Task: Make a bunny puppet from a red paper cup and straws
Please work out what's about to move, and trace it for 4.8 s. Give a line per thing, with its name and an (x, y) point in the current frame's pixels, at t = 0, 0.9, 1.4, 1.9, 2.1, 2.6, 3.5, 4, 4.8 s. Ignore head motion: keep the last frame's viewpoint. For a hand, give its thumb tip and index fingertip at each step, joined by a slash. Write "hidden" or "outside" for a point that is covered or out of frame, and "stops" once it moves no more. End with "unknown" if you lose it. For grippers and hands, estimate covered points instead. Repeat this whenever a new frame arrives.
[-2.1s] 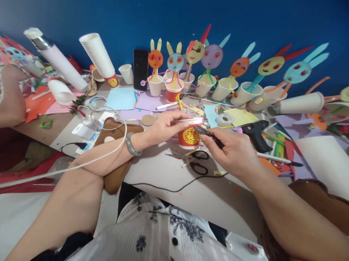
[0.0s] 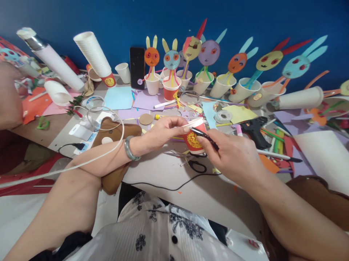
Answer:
red paper cup with gold emblem: (195, 137) (195, 135) (189, 136) (186, 142) (185, 143) (184, 147) (186, 149) (189, 146) (196, 123)
purple-handled snips: (206, 138) (206, 138) (210, 131) (207, 134) (205, 135) (204, 139) (204, 140) (207, 136) (224, 122)
left hand: (197, 129)/(186, 133) (197, 128)/(186, 132) (194, 124)/(185, 125) (194, 130)/(186, 128) (196, 132)/(185, 131) (191, 138)/(183, 135) (194, 140)/(184, 139) (197, 136)/(185, 134) (192, 120)/(183, 120)
right hand: (200, 137)/(201, 138) (201, 138)/(202, 141) (202, 133)/(214, 135) (201, 137)/(211, 138) (200, 138)/(211, 139) (202, 141)/(211, 144) (201, 143)/(209, 147) (200, 138)/(208, 144) (194, 132)/(221, 128)

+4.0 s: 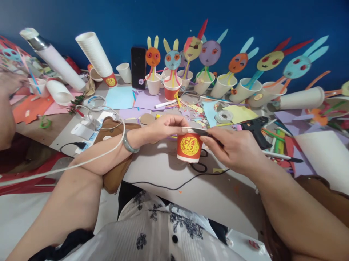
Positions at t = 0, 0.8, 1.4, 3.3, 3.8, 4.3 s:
red paper cup with gold emblem: (190, 145) (197, 123) (206, 122) (198, 143) (182, 112) (182, 112)
purple-handled snips: (208, 136) (225, 122) hidden (229, 121) (226, 136) (214, 149)
left hand: (198, 136)/(186, 134) (193, 119)/(184, 119) (196, 126)/(197, 127) (202, 152)/(205, 135) (191, 121)/(191, 102) (195, 126)/(195, 94)
right hand: (201, 137)/(209, 143) (195, 132)/(222, 127) unknown

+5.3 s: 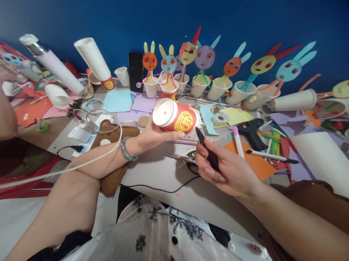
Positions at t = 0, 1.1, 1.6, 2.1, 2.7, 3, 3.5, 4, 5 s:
left hand: (191, 135)/(187, 99) (186, 131)/(182, 109) (186, 134)/(184, 96) (186, 133)/(185, 103) (186, 129)/(187, 111) (184, 122)/(188, 110) (187, 122)/(194, 119) (186, 130)/(188, 108) (185, 140)/(180, 103)
right hand: (201, 133)/(204, 154) (198, 134)/(204, 156) (198, 135)/(204, 157) (196, 138)/(204, 157) (195, 139)/(205, 159) (198, 141)/(206, 163) (200, 147)/(208, 153) (198, 148)/(208, 154) (199, 146)/(206, 149)

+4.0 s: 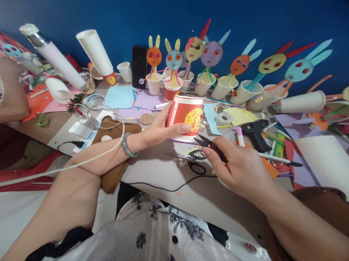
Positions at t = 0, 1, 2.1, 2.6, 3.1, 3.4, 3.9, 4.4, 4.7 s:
red paper cup with gold emblem: (185, 117) (183, 116) (192, 130) (194, 137) (195, 142) (195, 143) (190, 126) (184, 119) (185, 119)
purple-handled snips: (210, 146) (212, 144) (209, 153) (206, 157) (205, 161) (204, 163) (230, 140) (226, 140) (227, 138)
left hand: (191, 128)/(193, 106) (189, 139)/(186, 101) (196, 132)/(200, 135) (199, 135)/(197, 148) (199, 138)/(193, 156) (197, 140)/(196, 158) (190, 130)/(195, 138) (192, 131)/(191, 121) (195, 133)/(195, 118)
right hand: (202, 147)/(211, 154) (203, 145)/(210, 149) (205, 156)/(215, 162) (203, 160)/(208, 166) (200, 164)/(211, 172) (200, 166)/(211, 174) (226, 147)/(219, 158) (224, 138)/(219, 157) (224, 128)/(220, 151)

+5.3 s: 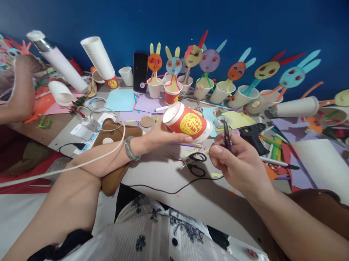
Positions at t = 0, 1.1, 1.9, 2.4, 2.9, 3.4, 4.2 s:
red paper cup with gold emblem: (187, 123) (187, 144) (192, 135) (190, 133) (190, 132) (188, 131) (189, 127)
purple-handled snips: (227, 138) (225, 144) (213, 159) (213, 159) (214, 158) (215, 162) (220, 149)
left hand: (198, 141)/(192, 121) (195, 147)/(197, 141) (199, 149)/(203, 128) (200, 152)/(197, 117) (197, 152)/(193, 114) (199, 151)/(182, 118) (193, 124)/(195, 125)
right hand: (210, 144)/(214, 147) (205, 141)/(209, 144) (207, 141)/(208, 166) (209, 141)/(209, 166) (210, 142)/(211, 166) (211, 145)/(211, 170) (207, 153)/(207, 139)

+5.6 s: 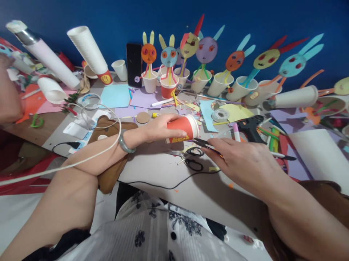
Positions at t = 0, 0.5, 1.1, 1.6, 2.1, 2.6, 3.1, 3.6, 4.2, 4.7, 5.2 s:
red paper cup with gold emblem: (182, 129) (183, 132) (183, 129) (188, 124) (192, 125) (194, 126) (193, 126) (194, 126) (193, 120) (194, 125) (192, 120)
purple-handled snips: (208, 146) (209, 150) (214, 149) (220, 141) (223, 139) (225, 138) (225, 138) (223, 138) (220, 137) (226, 140) (223, 140)
left hand: (189, 135)/(185, 122) (189, 139)/(188, 124) (190, 134)/(191, 126) (191, 124)/(195, 119) (194, 126)/(197, 115) (192, 135)/(195, 113) (194, 137)/(196, 114) (194, 139)/(197, 112) (192, 141)/(189, 101) (191, 141)/(197, 109) (186, 140)/(187, 101)
right hand: (204, 148)/(214, 152) (204, 150)/(213, 156) (209, 148)/(214, 154) (211, 142)/(215, 142) (212, 138)/(215, 135) (213, 137)/(216, 136) (212, 138)/(214, 137) (212, 139)/(214, 135) (207, 138)/(208, 143) (215, 141)/(216, 137) (213, 143)/(216, 140)

